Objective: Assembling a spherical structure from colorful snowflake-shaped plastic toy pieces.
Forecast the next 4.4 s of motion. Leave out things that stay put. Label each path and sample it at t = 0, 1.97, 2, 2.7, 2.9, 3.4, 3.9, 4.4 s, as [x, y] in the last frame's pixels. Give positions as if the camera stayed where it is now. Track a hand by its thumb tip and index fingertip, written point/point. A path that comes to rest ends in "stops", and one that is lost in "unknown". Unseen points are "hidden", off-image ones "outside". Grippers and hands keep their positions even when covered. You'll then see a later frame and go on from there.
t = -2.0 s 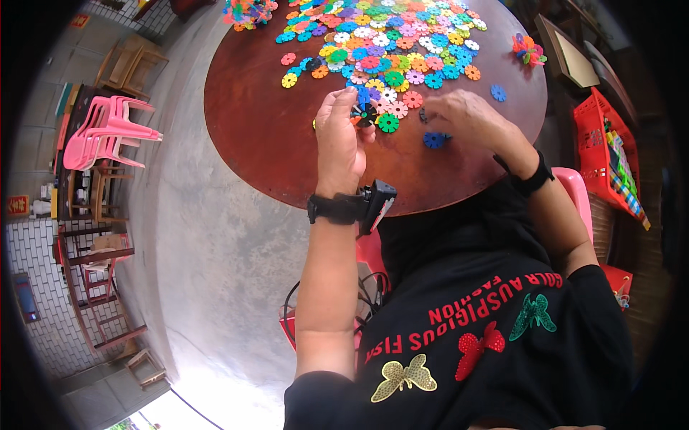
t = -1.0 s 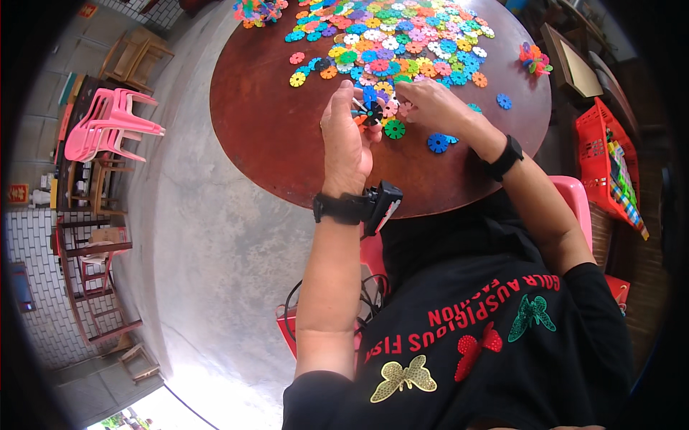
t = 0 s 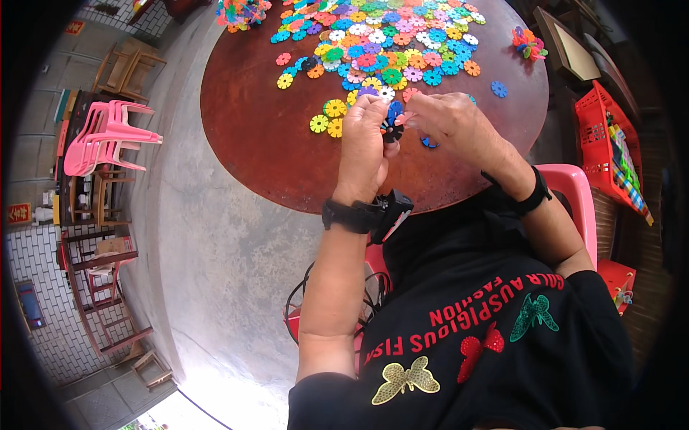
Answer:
multicolored snowflake piece assembly: [392, 125] [381, 115] [382, 115] [394, 122] [396, 125] [402, 132] [411, 140] [376, 118]
pale pink snowflake piece: [405, 117] [384, 96] [386, 97] [401, 105] [405, 109] [411, 114] [417, 120] hidden
orange snowflake piece: hidden [414, 99] [414, 101] [413, 115] [413, 120] [416, 125] [419, 131] hidden
left hand: [383, 95]/[386, 104] [364, 86]/[371, 87] [365, 86]/[374, 87] [384, 92]/[389, 93] [390, 92]/[392, 95] [396, 95]/[403, 100] [407, 107]/[411, 111] [352, 89]/[363, 88]
right hand: [409, 120]/[420, 113] [427, 102]/[424, 87] [426, 106]/[423, 90] [424, 115]/[423, 103] [421, 120]/[427, 109] [419, 126]/[426, 116] [431, 132]/[427, 121] [424, 60]/[411, 54]

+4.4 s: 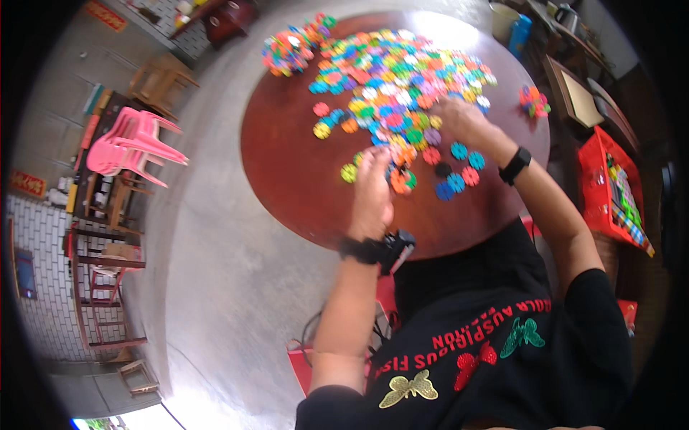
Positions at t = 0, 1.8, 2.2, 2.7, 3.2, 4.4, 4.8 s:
multicolored snowflake piece assembly: [399, 172] [410, 169] [416, 175] [418, 176] [416, 183] [369, 154] [359, 156]
pale pink snowflake piece: hidden [404, 151] [412, 157] hidden hidden [355, 151] hidden
orange snowflake piece: hidden [417, 154] [424, 163] [422, 161] [421, 169] [359, 142] [349, 146]
yellow snowflake piece: hidden [439, 169] [435, 171] [434, 170] [428, 178] [370, 140] [359, 142]
left hand: [381, 146]/[390, 145] [395, 143]/[399, 149] [405, 147]/[408, 153] [408, 151]/[416, 154] [409, 154]/[418, 160] [347, 150]/[352, 142] [336, 150]/[345, 145]
right hand: [442, 120]/[431, 114] [446, 166]/[452, 162] [441, 171]/[449, 164] [441, 172]/[448, 166] [432, 180]/[439, 173] [434, 159]/[436, 148] [446, 155]/[446, 137]

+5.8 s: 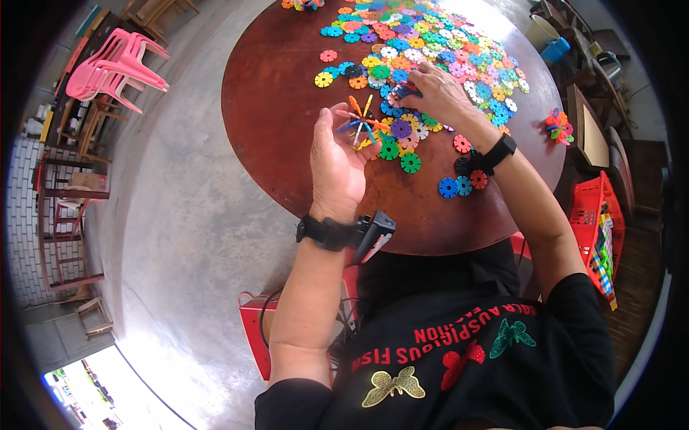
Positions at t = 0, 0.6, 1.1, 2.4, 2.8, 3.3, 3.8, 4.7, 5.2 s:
multicolored snowflake piece assembly: [362, 120] [380, 127] [390, 132] [414, 158] [412, 160] [420, 164] [440, 154] [411, 143] [424, 153]
orange snowflake piece: [354, 106] [375, 112] [388, 117] [419, 141] [416, 144] [423, 148] [442, 140] [436, 140] [433, 141]
yellow snowflake piece: [368, 105] [388, 113] [401, 120] [430, 148] [428, 151] [433, 153] [453, 143] [424, 135] [439, 150]
blue snowflake piece: [406, 92] [439, 124] [451, 156] [439, 160] [435, 164] [433, 165] [456, 156] [427, 146] [437, 164]
left hand: [322, 108]/[348, 106] [347, 110]/[366, 108] [364, 114]/[380, 112] [405, 127]/[417, 130] [403, 130]/[412, 138] [410, 134]/[415, 142] [406, 118]/[439, 128] [390, 117]/[407, 122] [422, 151]/[420, 126]
right hand: [403, 98]/[415, 81] [454, 115]/[445, 107] [466, 154]/[452, 142] [453, 164]/[453, 155] [444, 168]/[449, 160] [441, 169]/[444, 158] [468, 159]/[467, 144] [494, 187]/[491, 173] [482, 180]/[488, 168]

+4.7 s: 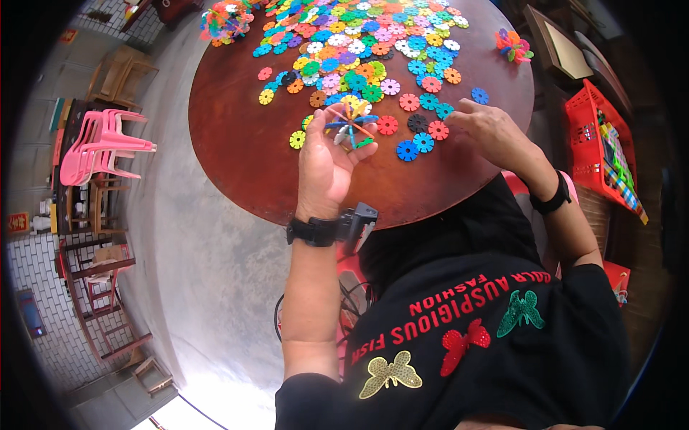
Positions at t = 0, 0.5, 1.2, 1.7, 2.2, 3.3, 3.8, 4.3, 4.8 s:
multicolored snowflake piece assembly: [351, 123] [365, 127] [380, 128] [402, 141] [404, 140] [403, 137] [400, 124] [403, 125] [395, 125]
pale pink snowflake piece: hidden hidden [378, 111] hidden hidden hidden [411, 100] [412, 109] hidden
orange snowflake piece: [370, 111] [370, 112] [391, 115] [413, 128] hidden hidden [416, 121] [420, 123] [404, 118]
yellow snowflake piece: [361, 110] [380, 118] [397, 127] [420, 150] hidden hidden [416, 131] hidden hidden
blue snowflake piece: [367, 119] [382, 132] [391, 136] [408, 160] hidden [412, 150] [408, 148] [408, 139] [403, 136]
coral red snowflake piece: [438, 130] [441, 135] [435, 117] [428, 132] [423, 139] [423, 139] [422, 139] [419, 143] [427, 128]
left hand: [320, 108]/[341, 105] [359, 126]/[356, 103] [372, 125]/[366, 102] [409, 138]/[398, 111] [431, 158]/[397, 109] [423, 161]/[401, 112] [406, 137]/[383, 110] [397, 133]/[405, 139] [392, 132]/[396, 130]
right hand: [461, 133]/[453, 120] [447, 130]/[446, 116] [438, 118]/[435, 115] [433, 136]/[431, 121] [429, 143]/[426, 132] [433, 139]/[432, 131] [439, 144]/[436, 133] [439, 154]/[430, 135] [437, 132]/[438, 119]

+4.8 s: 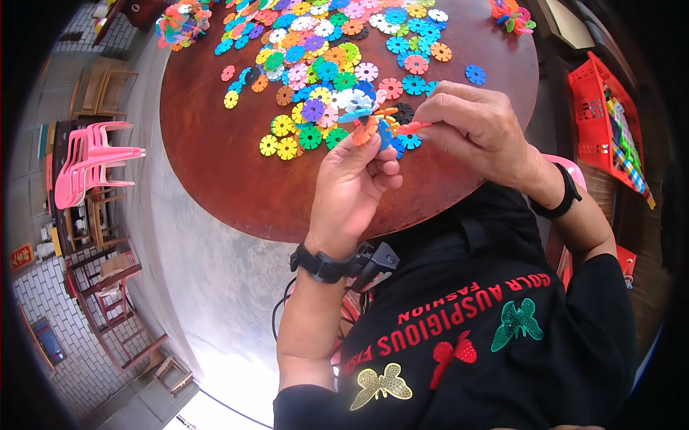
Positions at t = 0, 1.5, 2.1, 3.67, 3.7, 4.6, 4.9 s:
multicolored snowflake piece assembly: [374, 120] [377, 125] [370, 136] [337, 145] [337, 146] [341, 144] [350, 144]
blue snowflake piece: [384, 133] [386, 131] [389, 150] [349, 155] [349, 156] hidden hidden
coral red snowflake piece: [410, 128] [399, 132] [400, 143] [362, 169] [362, 170] [371, 156] [369, 150]
lilac snowflake piece: [366, 72] [366, 72] [366, 72] [368, 137] [369, 137] [363, 148] [363, 147]
left hand: [370, 131]/[376, 126] [382, 131]/[390, 143] [357, 125]/[354, 96] [275, 124]/[330, 112] [275, 124]/[331, 112] [285, 123]/[327, 108] [302, 120]/[332, 103]
right hand: [425, 130]/[426, 115] [420, 132]/[421, 123] [420, 135]/[417, 113] [377, 136]/[381, 123] [377, 137]/[381, 122] [371, 143]/[376, 132] [377, 142]/[375, 132]

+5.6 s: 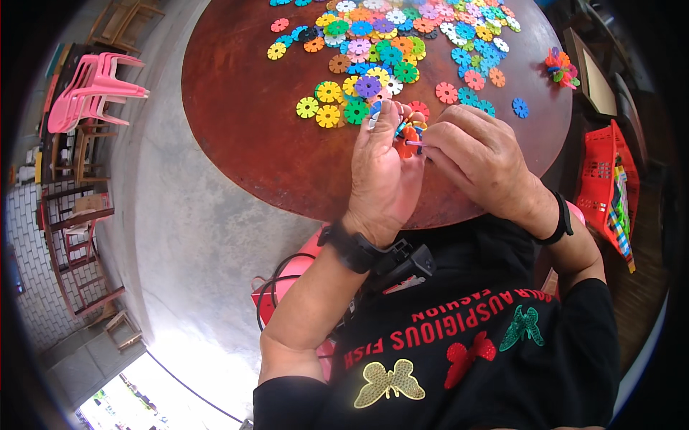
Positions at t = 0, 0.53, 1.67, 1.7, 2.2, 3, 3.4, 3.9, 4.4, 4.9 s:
multicolored snowflake piece assembly: [405, 131] [413, 101] [422, 103] [421, 104] [413, 123] [382, 114] [385, 114] [399, 121] stops
orange snowflake piece: hidden hidden hidden hidden hidden [364, 92] [363, 93] [388, 97] hidden hidden
coral red snowflake piece: [427, 124] [432, 109] hidden hidden hidden [420, 112] [416, 112] hidden hidden hidden
lilac snowflake piece: [415, 143] [449, 103] [455, 109] [454, 108] [436, 114] [411, 123] [411, 123] [428, 137] [425, 136] hidden
green snowflake piece: [406, 72] [406, 72] [406, 72] [406, 72] [406, 72] [404, 72] [418, 82] [412, 117] [417, 121] [419, 123]
left hand: [381, 98]/[395, 101] [420, 103]/[399, 68] [445, 120]/[411, 76] [443, 118]/[411, 75] [384, 91]/[395, 88] [361, 92]/[361, 74] [359, 90]/[360, 74] [381, 93]/[379, 75] [374, 87]/[374, 74] [366, 86]/[392, 91]
right hand: [432, 147]/[434, 136] [455, 102]/[461, 99] [457, 112]/[459, 101] [458, 110]/[458, 98] [453, 130]/[452, 127] [416, 70]/[407, 53] [430, 83]/[434, 73] [428, 110]/[424, 99] [434, 115]/[429, 105] [443, 118]/[438, 107]

